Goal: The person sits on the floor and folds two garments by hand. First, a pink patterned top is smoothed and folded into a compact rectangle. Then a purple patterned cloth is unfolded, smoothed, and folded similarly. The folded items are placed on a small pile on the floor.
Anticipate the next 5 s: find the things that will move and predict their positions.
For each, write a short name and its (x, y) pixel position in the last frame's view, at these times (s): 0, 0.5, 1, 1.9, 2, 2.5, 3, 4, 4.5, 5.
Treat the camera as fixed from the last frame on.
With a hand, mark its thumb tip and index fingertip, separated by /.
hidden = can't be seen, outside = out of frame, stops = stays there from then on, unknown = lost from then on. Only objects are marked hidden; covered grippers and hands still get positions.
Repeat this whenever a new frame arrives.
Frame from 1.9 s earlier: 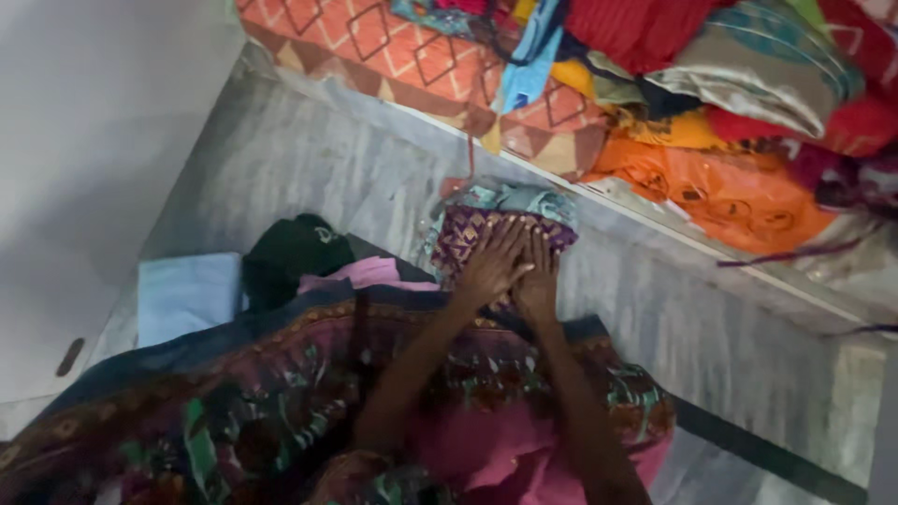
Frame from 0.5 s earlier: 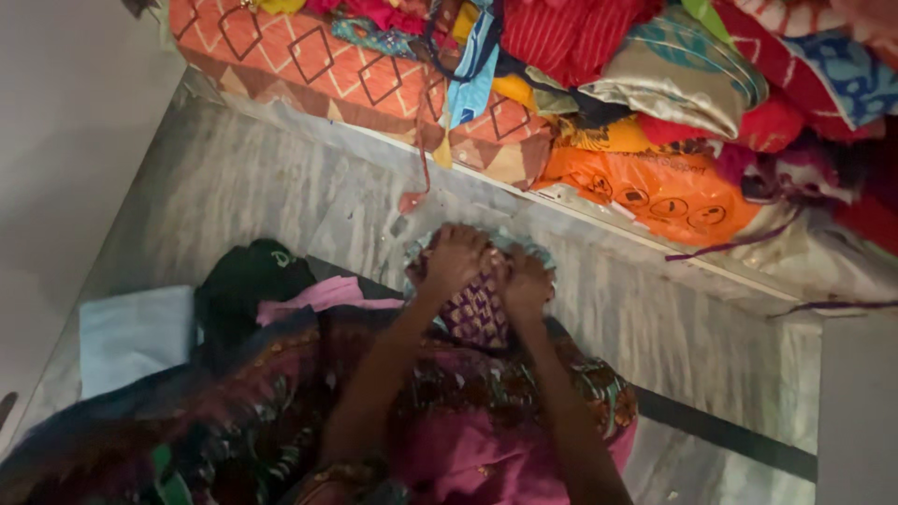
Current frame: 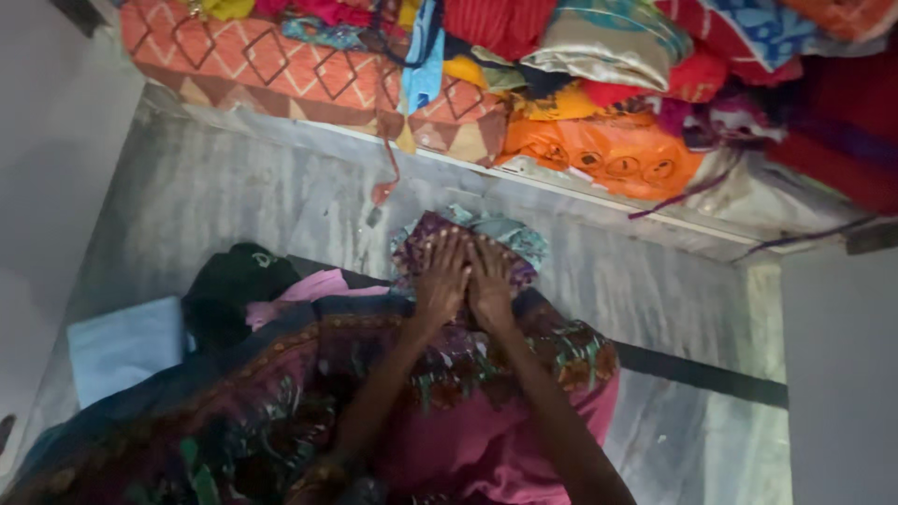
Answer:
purple and gold patterned cloth: (460, 264) (456, 278) (447, 274) (448, 278) (446, 279) (445, 282) (449, 247) (451, 269) stops
left hand: (470, 268)/(462, 234) (420, 260)/(392, 233) (471, 303)/(458, 266) (446, 269)/(428, 234) (418, 260)/(390, 231) (433, 249)/(404, 206) (374, 201)/(364, 187) (357, 212)/(370, 200) (438, 277)/(423, 249) (444, 253)/(422, 229)
right hand: (467, 271)/(475, 242) (496, 275)/(509, 248) (462, 302)/(466, 266) (466, 292)/(476, 262) (466, 288)/(478, 259) (459, 283)/(471, 264) (467, 252)/(465, 235) (393, 315)/(397, 269) (481, 273)/(495, 237) (548, 249)/(550, 241)

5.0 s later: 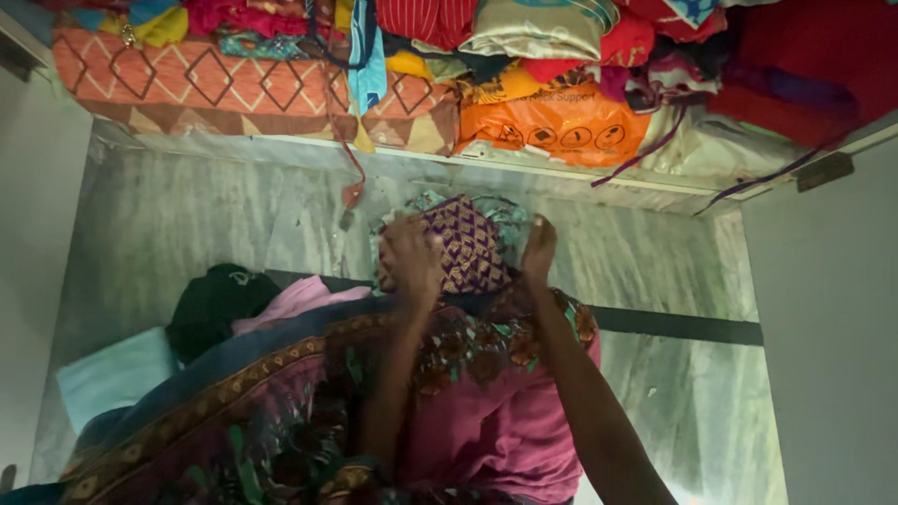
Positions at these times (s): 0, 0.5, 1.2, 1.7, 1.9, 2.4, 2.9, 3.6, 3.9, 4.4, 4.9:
purple and gold patterned cloth: (452, 248) (436, 253) (432, 250) (433, 255) (433, 254) stops
left hand: (440, 239)/(415, 218) (448, 267)/(433, 239) (486, 256)/(471, 226) (403, 255)/(383, 232) (415, 250)/(390, 227) (449, 255)/(429, 227) (390, 208)/(349, 193) (314, 180)/(330, 178) (170, 214)/(205, 204) (354, 201)/(378, 216) (397, 208)/(403, 224)
right hand: (536, 222)/(537, 215) (464, 263)/(463, 236) (471, 262)/(471, 231) (470, 260)/(471, 234) stops

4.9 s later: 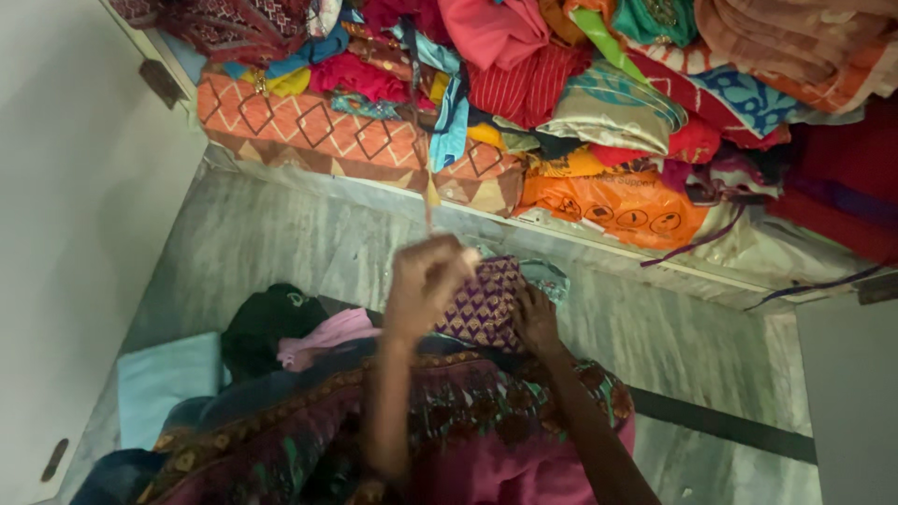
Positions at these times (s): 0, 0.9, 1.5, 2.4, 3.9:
pink polka-dot top with tie string: (386, 60) (386, 76) (400, 186) (504, 267) (638, 193)
left hand: (469, 255)/(469, 270) (393, 77)/(401, 98) (404, 252)/(406, 254) (556, 346)/(560, 334) (542, 272)/(548, 240)
right hand: (511, 308)/(516, 284) (512, 305)/(519, 283) (510, 309)/(517, 287) (571, 304)/(551, 299) (717, 177)/(686, 162)

